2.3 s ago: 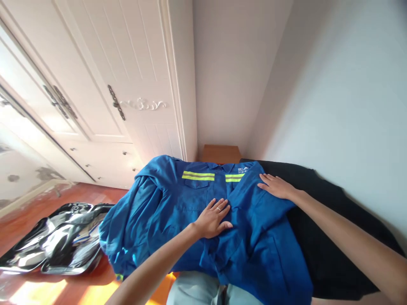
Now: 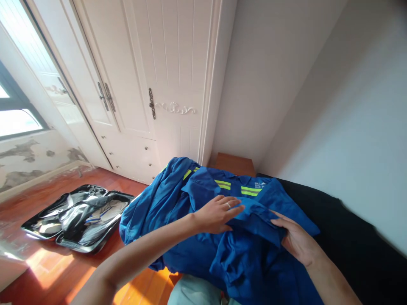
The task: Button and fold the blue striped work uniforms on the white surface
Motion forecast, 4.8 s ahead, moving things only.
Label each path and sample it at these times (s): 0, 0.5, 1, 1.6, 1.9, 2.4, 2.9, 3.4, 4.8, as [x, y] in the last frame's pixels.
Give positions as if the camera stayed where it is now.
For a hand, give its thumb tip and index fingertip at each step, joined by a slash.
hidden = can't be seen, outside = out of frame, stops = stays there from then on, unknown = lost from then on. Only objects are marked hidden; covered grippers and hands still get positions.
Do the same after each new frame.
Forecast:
blue work jacket with yellow stripes: [234, 237] [235, 233] [233, 233] [226, 225] [226, 219] [235, 231] stops
left hand: [232, 226]/[244, 205] [185, 197]/[189, 185] [181, 191]/[184, 186] [181, 192]/[183, 192] [177, 191]/[180, 185] [190, 201]/[189, 191] [202, 203]/[198, 189] [201, 206]/[197, 192] [202, 215]/[205, 213]
right hand: [270, 217]/[264, 206] [274, 264]/[265, 251] unknown

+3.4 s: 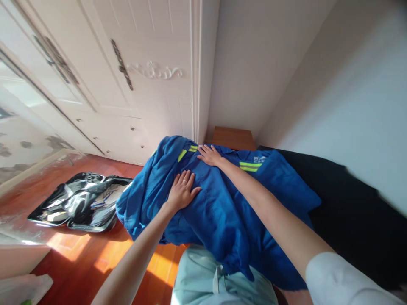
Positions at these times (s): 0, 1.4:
left hand: [201, 190]/[195, 175] [202, 201]/[205, 198]

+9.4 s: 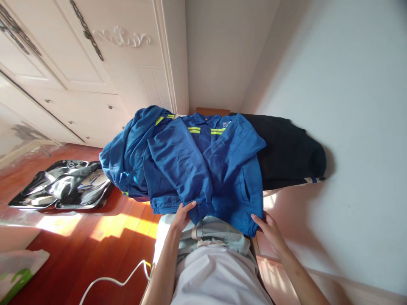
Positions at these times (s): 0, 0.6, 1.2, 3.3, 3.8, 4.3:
left hand: [197, 201]/[197, 197] [199, 205]/[198, 194] [200, 211]/[200, 200] unknown
right hand: [252, 214]/[251, 212] [250, 216]/[249, 214] [248, 217]/[246, 215] [263, 218]/[276, 200] [215, 218]/[204, 198] [221, 170]/[210, 175]

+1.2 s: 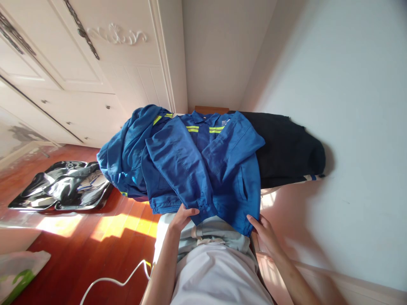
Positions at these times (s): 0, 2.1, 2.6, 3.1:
right hand: [248, 215]/[245, 214] [262, 217]/[275, 198] [214, 217]/[203, 197] [219, 169]/[209, 174]

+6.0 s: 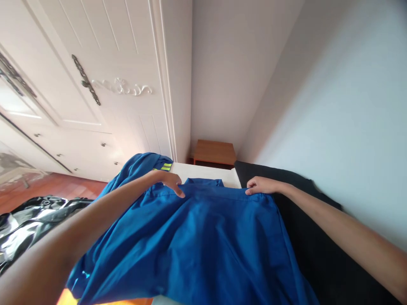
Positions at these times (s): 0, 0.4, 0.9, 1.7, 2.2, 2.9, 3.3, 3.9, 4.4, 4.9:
blue work jacket with yellow stripes: [210, 241] [205, 236] [207, 240] [210, 243] [211, 244] [210, 241] [210, 251] [200, 234] [203, 230] [206, 236]
right hand: [245, 194]/[255, 193] [244, 188]/[251, 192] [231, 242]/[222, 218] [295, 285]/[304, 288] [317, 285]/[314, 269] [332, 297]/[340, 303] [268, 233]/[258, 216] [226, 181]/[225, 180] [227, 177]/[224, 180] [191, 194]/[191, 183]

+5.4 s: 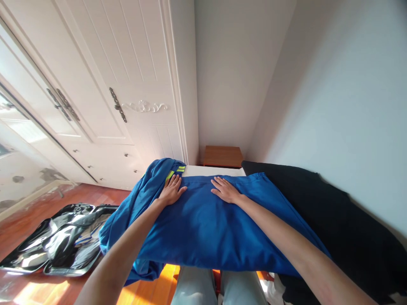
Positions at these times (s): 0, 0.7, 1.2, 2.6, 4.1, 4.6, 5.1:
blue work jacket with yellow stripes: [216, 220] [216, 220] [216, 220] [219, 231] [210, 217] [209, 223] [213, 222]
left hand: [185, 187]/[182, 177] [189, 185]/[188, 178] [208, 222]/[209, 203] [180, 242]/[170, 234] [159, 235]/[156, 224] [155, 237]/[155, 229] [156, 234]/[154, 226]
right hand: [212, 190]/[212, 180] [249, 183]/[250, 175] [211, 240]/[205, 216] [201, 295]/[195, 273] unknown

